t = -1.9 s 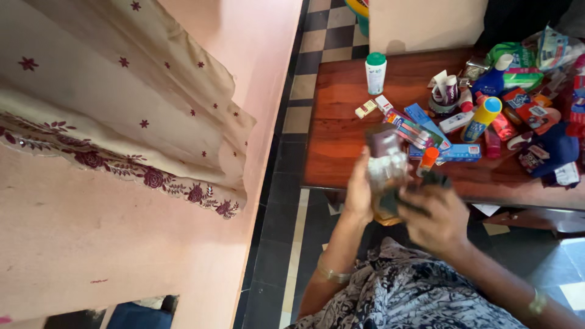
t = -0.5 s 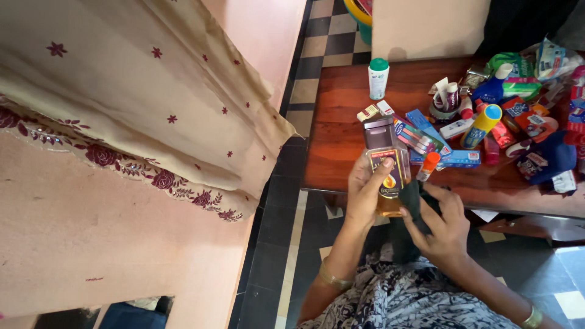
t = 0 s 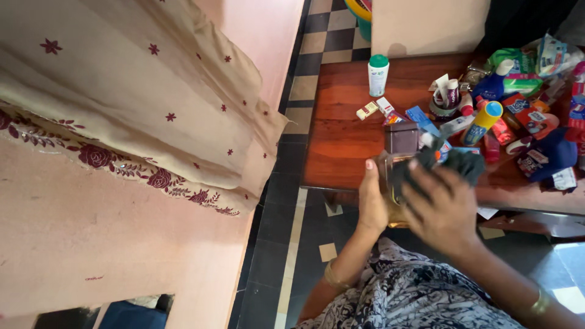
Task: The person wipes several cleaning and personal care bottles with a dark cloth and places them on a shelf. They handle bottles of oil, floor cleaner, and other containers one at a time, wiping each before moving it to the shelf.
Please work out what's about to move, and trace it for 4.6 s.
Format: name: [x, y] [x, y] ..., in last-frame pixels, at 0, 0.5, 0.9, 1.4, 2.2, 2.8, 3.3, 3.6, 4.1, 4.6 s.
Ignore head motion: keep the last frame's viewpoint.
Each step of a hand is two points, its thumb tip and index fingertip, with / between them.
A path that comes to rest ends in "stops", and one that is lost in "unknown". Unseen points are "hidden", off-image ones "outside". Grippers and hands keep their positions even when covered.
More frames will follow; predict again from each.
almond oil bottle with brown cap: [399, 172] [397, 178] [388, 165] [388, 190] [381, 185] [381, 197] [344, 176] [309, 174] [321, 190] [317, 290]
dark cloth: [439, 172] [426, 140] [405, 180] [419, 147] [412, 154] [404, 155] [378, 153] [375, 164] [383, 164] [383, 164]
left hand: [367, 164]/[395, 157] [381, 163]/[388, 153] [368, 161]/[379, 150] [399, 187]/[398, 162] [394, 188]/[382, 163] [385, 197]/[386, 171] [352, 174]/[346, 159] [317, 173]/[312, 161] [325, 194]/[320, 186] [329, 301]/[315, 283]
right hand: [406, 202]/[404, 186] [408, 170]/[399, 151] [393, 203]/[391, 190] [412, 138]/[408, 124] [402, 168]/[415, 145] [402, 192]/[398, 152] [363, 160]/[373, 140] [358, 161]/[359, 132] [334, 225]/[341, 193] [313, 315]/[344, 279]

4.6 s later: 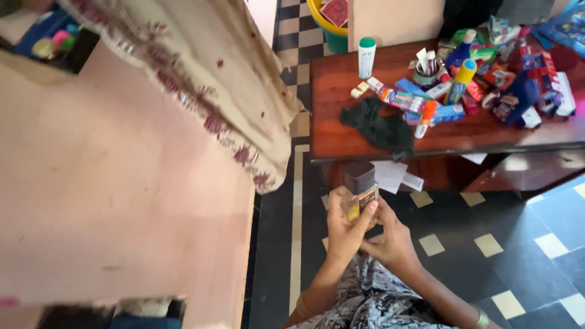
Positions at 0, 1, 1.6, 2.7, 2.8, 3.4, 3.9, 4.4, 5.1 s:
almond oil bottle with brown cap: [362, 194] outside hidden hidden hidden hidden hidden hidden hidden
left hand: [373, 205]/[355, 198] outside unknown
right hand: [356, 235]/[378, 194] outside unknown

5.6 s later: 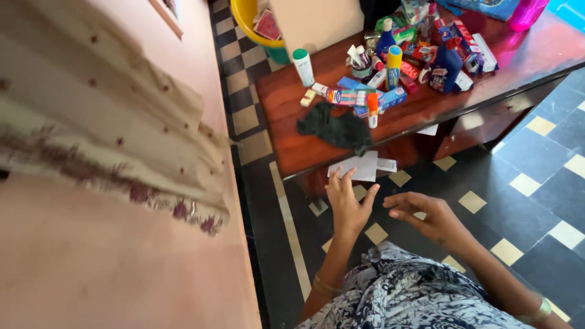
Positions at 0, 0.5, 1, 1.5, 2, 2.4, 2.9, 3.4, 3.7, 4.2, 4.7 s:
dark cloth: [335, 127] [335, 127] [335, 127] [335, 127] [335, 127] [324, 145] [331, 150] [305, 130] [320, 127] [355, 88] [375, 100]
blue Harpic bottle with red cap: [446, 67] [446, 67] [433, 74] [430, 74] [347, 106] [293, 156] [282, 163] [313, 138] [337, 132] [349, 106] [358, 89]
left hand: [377, 187]/[353, 169] [396, 137]/[377, 121] [403, 95]/[384, 87] [403, 99]/[388, 99] [361, 118]/[350, 114] [307, 159]/[298, 162] [295, 165]/[289, 166] [327, 147]/[317, 142] [345, 143]/[348, 138] [367, 119]/[352, 118] [372, 116]/[360, 108]
right hand: [393, 215]/[387, 201] [430, 116]/[434, 106] [433, 85]/[446, 66] [433, 85]/[439, 77] [357, 107]/[350, 101] [309, 151]/[292, 128] [318, 152]/[310, 140] [310, 125]/[307, 120] [329, 113]/[323, 115] [346, 92]/[352, 88] [364, 122]/[362, 100]

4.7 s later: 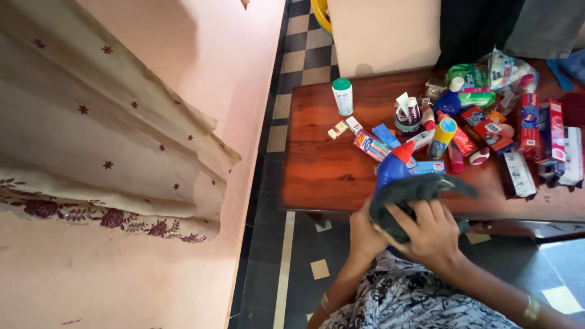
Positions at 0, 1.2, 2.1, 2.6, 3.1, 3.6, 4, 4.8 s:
dark cloth: [409, 199] [457, 203] [413, 207] [430, 200] [426, 201] [407, 219] [421, 218] [420, 221]
blue Harpic bottle with red cap: [393, 178] [413, 211] [394, 175] [390, 188] [380, 184] [370, 178] [368, 176] [376, 178]
left hand: [399, 214]/[388, 195] [425, 233]/[414, 209] [367, 190]/[392, 193] [387, 192]/[392, 188] [369, 182]/[379, 178] [357, 175]/[370, 170] [352, 172]/[364, 162] [350, 171]/[376, 162]
right hand: [382, 226]/[389, 201] [432, 187]/[432, 172] [403, 238]/[392, 217] [409, 181]/[411, 162] [410, 197]/[414, 178] [404, 240]/[397, 216] [404, 215]/[422, 197] [410, 244]/[400, 231]

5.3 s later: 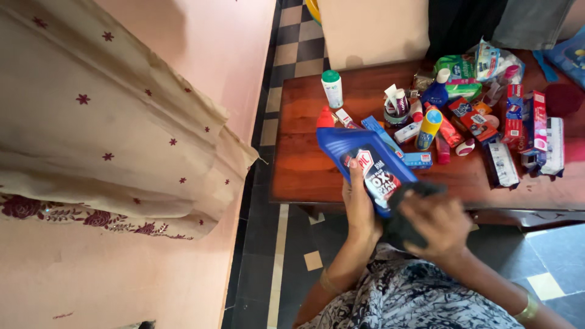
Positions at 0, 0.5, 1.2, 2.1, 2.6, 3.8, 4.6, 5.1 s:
dark cloth: [409, 210] [476, 203] [457, 191] [405, 183] [390, 185] [315, 187] [309, 208] [309, 208]
blue Harpic bottle with red cap: [367, 168] [427, 204] [419, 188] [381, 177] [368, 191] [251, 199] [308, 274] outside
left hand: [352, 164]/[368, 156] [411, 191]/[425, 198] [422, 216]/[428, 195] [361, 194]/[387, 192] [374, 206]/[378, 188] [250, 204]/[253, 185] [316, 302]/[307, 257] outside
right hand: [402, 223]/[403, 201] [472, 152]/[431, 118] [452, 118]/[459, 113] [384, 204]/[385, 194] [362, 133]/[365, 119] [305, 174]/[302, 156] [309, 317]/[326, 271] outside

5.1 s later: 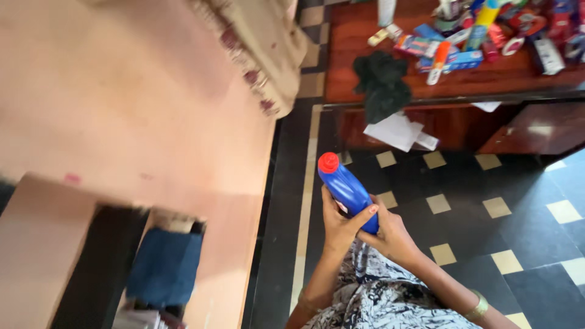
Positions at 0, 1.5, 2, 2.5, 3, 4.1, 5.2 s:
blue Harpic bottle with red cap: [349, 194] outside hidden hidden hidden hidden outside
left hand: [373, 208]/[346, 184] outside unknown
right hand: [358, 231]/[367, 196] outside outside outside outside outside outside

